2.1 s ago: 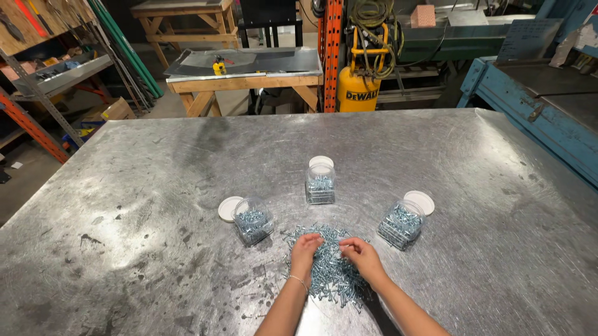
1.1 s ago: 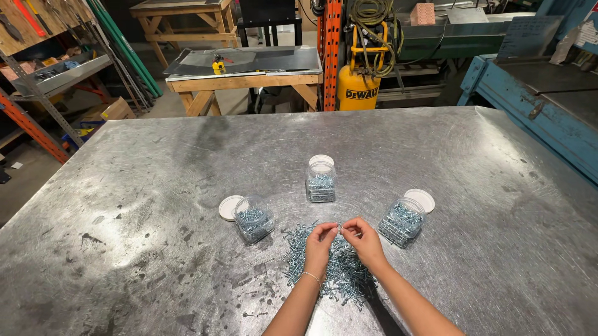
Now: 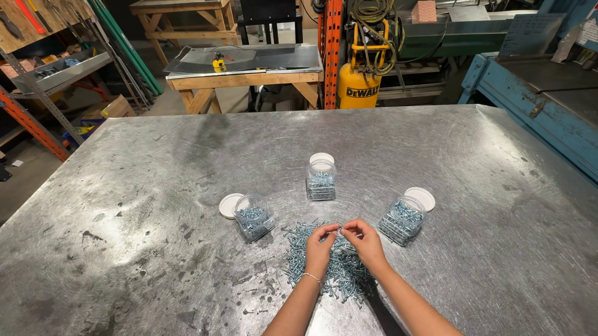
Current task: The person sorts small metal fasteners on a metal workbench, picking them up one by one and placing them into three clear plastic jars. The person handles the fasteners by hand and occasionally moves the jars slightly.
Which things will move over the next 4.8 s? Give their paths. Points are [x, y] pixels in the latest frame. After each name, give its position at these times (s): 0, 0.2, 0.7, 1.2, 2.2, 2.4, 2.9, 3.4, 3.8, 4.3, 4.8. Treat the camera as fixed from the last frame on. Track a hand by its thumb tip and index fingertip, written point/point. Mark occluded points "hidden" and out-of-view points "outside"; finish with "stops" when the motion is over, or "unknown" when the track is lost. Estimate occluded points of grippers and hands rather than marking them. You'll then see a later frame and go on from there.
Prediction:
small silver screw: [340, 230] [340, 233] [256, 204] hidden hidden hidden hidden hidden hidden hidden hidden
left hand: [338, 234]/[340, 224] [342, 234]/[341, 226] [257, 205]/[258, 202] [281, 217]/[278, 206] [343, 264]/[342, 256] [346, 265]/[343, 257] [341, 253]/[344, 257] [340, 245]/[333, 241] [342, 249]/[338, 245] [346, 250]/[344, 252] [340, 240]/[339, 240]
right hand: [339, 230]/[341, 225] [337, 235]/[339, 230] [343, 248]/[341, 246] [341, 276]/[341, 255] [349, 266]/[348, 264] [348, 265]/[349, 265] [344, 250]/[340, 250] [340, 244]/[335, 238] [341, 243]/[341, 240] [343, 239]/[345, 234] [345, 241]/[342, 233]

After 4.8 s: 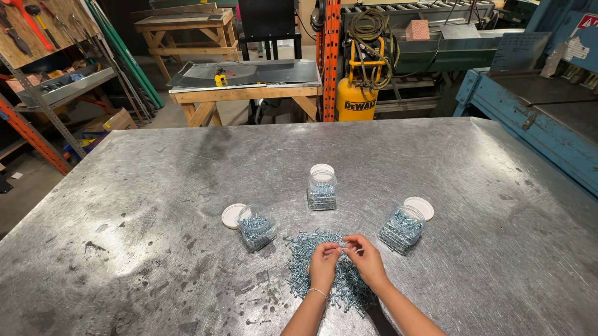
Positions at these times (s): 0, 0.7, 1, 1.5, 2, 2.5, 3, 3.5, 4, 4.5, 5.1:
small silver screw: [342, 246] [345, 246] [345, 238] [332, 189] hidden hidden hidden hidden hidden hidden hidden
small silver screw: hidden hidden hidden hidden hidden [338, 249] [346, 238] stops
left hand: [341, 248]/[339, 248] [343, 248]/[337, 237] [335, 266]/[334, 254] [339, 279]/[326, 278] [333, 281]/[326, 272] [339, 244]/[338, 248] [350, 242]/[346, 237] [342, 239]/[341, 238] [348, 241]/[339, 225] [346, 239]/[344, 237] [344, 238]/[341, 234]
right hand: [346, 249]/[342, 241] [343, 249]/[344, 244] [345, 240]/[345, 239] [334, 191]/[333, 192] [327, 220]/[324, 215] [339, 254]/[338, 252] [346, 240]/[345, 237] stops

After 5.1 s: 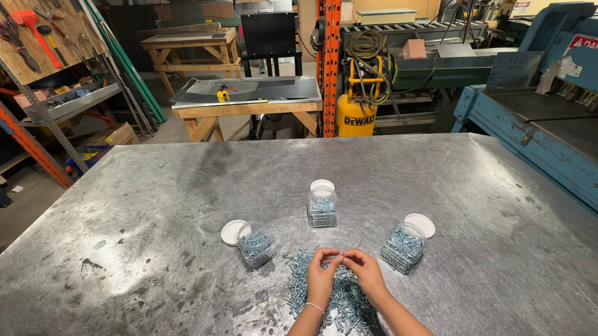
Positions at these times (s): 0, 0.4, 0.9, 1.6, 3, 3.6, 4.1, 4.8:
small silver screw: [341, 256] [335, 216] [324, 196] hidden hidden hidden hidden hidden
small silver screw: hidden hidden hidden [331, 266] [334, 261] [341, 258] [340, 264] [375, 251]
left hand: [342, 258]/[339, 253] [334, 305]/[318, 283] [319, 289]/[315, 296] [329, 268]/[330, 270] [335, 264]/[332, 259] [340, 273]/[339, 257] [343, 267]/[342, 260] [335, 277]/[332, 268]
right hand: [341, 259]/[340, 257] [335, 216]/[335, 218] [325, 199]/[326, 195] [336, 260]/[328, 260] [335, 266]/[332, 261] [342, 261]/[342, 260] [339, 266]/[334, 262] [374, 253]/[376, 253]

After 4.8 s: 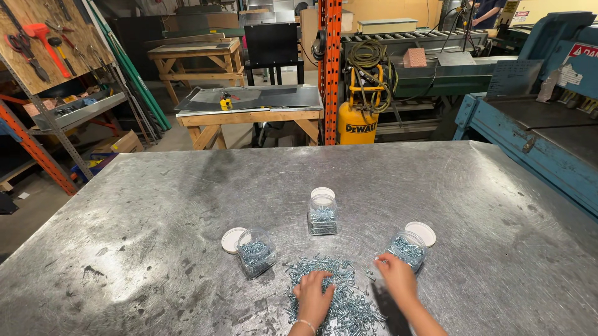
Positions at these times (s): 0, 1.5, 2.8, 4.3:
left hand: [336, 285]/[333, 276] [327, 293]/[326, 290] [332, 263]/[333, 258] [332, 263]/[333, 261]
right hand: [376, 261]/[377, 261] [353, 287]/[347, 282] [344, 260]/[343, 252] [341, 262]/[339, 260]

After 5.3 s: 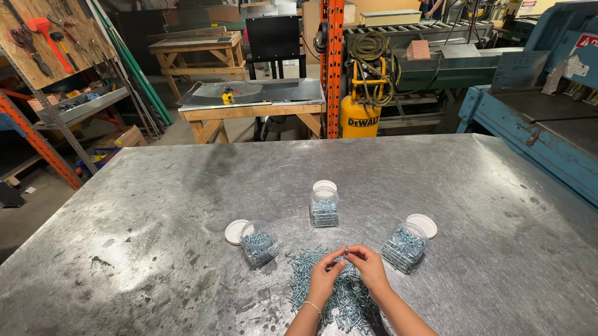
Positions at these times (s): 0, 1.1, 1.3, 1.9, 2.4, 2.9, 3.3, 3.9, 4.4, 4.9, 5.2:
small silver screw: [346, 253] [403, 239] hidden hidden hidden hidden hidden hidden hidden hidden hidden
small silver screw: hidden hidden hidden [341, 245] [343, 248] [343, 248] [345, 247] [344, 245] [266, 221] [255, 226] hidden
left hand: [345, 262]/[346, 247] [322, 294]/[330, 291] [330, 286]/[330, 286] [341, 240]/[343, 238] [345, 245]/[343, 242] [341, 246]/[341, 244] [347, 248]/[344, 246] [346, 247]/[344, 246] [268, 224]/[267, 224] [257, 232]/[258, 228] [277, 250]/[277, 244]
right hand: [344, 255]/[344, 250] [402, 246]/[401, 238] [374, 264]/[368, 257] [339, 252]/[336, 249] [342, 253]/[340, 252] [346, 248]/[344, 246] [343, 251]/[342, 250] [344, 250]/[342, 247] [336, 271]/[334, 269] [337, 303]/[334, 276] [340, 297]/[336, 284]

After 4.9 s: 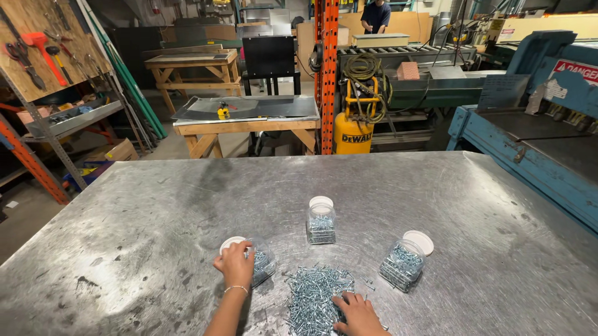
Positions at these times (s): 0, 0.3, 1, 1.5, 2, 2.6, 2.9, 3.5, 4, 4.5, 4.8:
small silver screw: hidden hidden [334, 288] [333, 277] [334, 276] [335, 278] [335, 276] [340, 276] [348, 273] [420, 263] [417, 261]
left hand: [253, 252]/[254, 247] [273, 270]/[274, 264] [338, 295]/[336, 295] [334, 281]/[331, 284] [335, 279]/[333, 281] [335, 276]/[335, 279] [333, 275]/[332, 278] [341, 279]/[340, 274] [340, 285]/[341, 282] [332, 329]/[333, 318] [328, 317]/[328, 318]
right hand: [336, 327]/[332, 298] [338, 320]/[335, 306] [333, 290]/[334, 286] [336, 279]/[333, 273] [335, 278]/[334, 275] [335, 279]/[333, 278] [340, 278]/[338, 275] [342, 278]/[341, 279] [347, 279]/[345, 277] [426, 268]/[421, 272] [418, 265]/[419, 262]

